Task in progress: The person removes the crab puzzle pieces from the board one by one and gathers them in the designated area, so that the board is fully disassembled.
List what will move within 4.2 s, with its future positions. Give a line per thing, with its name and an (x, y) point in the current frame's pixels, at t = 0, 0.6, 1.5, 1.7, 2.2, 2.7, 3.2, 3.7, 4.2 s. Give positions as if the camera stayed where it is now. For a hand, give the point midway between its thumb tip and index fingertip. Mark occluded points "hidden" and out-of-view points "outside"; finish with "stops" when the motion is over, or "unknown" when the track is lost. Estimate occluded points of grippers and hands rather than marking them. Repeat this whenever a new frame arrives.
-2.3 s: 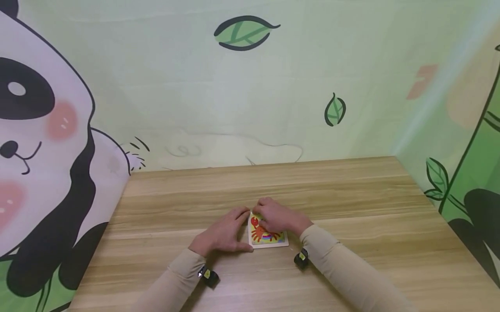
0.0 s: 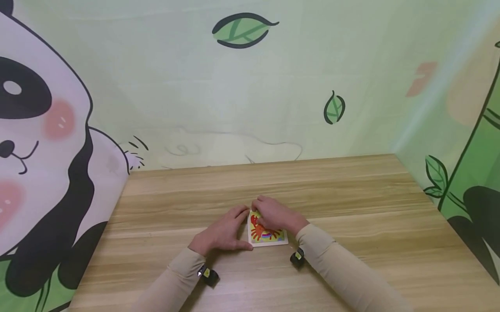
puzzle piece with red crab claw: (255, 218) (256, 217) (258, 217) (259, 216) (259, 215) (261, 212) (265, 208) (275, 207) (288, 206)
right hand: (252, 211) (253, 211) (252, 214) (252, 214) (252, 213) (253, 209) (258, 206) (267, 204) (279, 203)

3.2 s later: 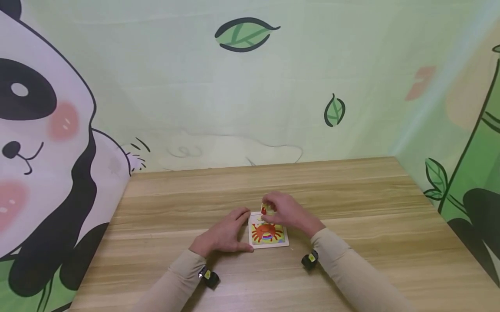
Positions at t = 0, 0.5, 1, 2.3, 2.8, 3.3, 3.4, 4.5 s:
puzzle piece with red crab claw: (266, 210) (276, 208) (289, 208) (304, 210) (304, 210) (303, 209) (303, 209) hidden
right hand: (259, 207) (268, 206) (280, 205) (296, 207) (297, 208) (295, 205) (294, 205) (269, 208)

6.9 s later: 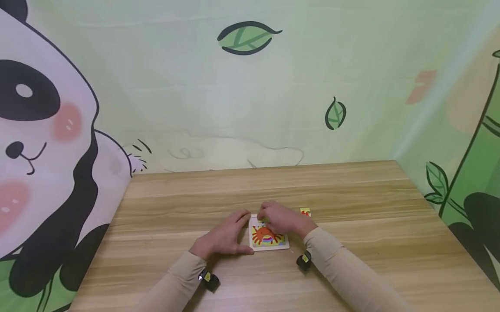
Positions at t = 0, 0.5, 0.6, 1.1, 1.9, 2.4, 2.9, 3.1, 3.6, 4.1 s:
yellow puzzle piece with crab eyes: (264, 222) (263, 222) (264, 222) (264, 221) (265, 220) (268, 219) (270, 217) stops

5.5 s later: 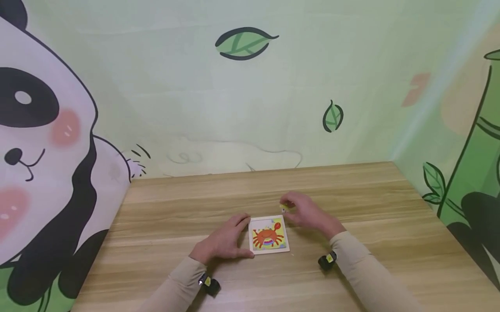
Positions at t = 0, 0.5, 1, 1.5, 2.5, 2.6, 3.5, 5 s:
yellow puzzle piece with crab eyes: (285, 209) (295, 207) (304, 206) (311, 209) (320, 213) stops
right hand: (276, 206) (286, 204) (294, 203) (300, 204) (310, 209) (311, 209) (311, 209) (312, 213)

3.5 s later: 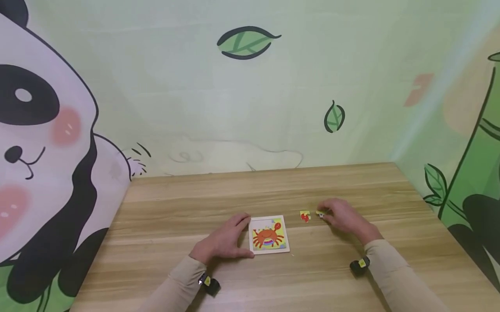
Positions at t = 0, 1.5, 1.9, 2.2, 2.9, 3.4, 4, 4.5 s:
right hand: (312, 210) (312, 214) (312, 214) (312, 214) (309, 210) (303, 211) (293, 213) (285, 214)

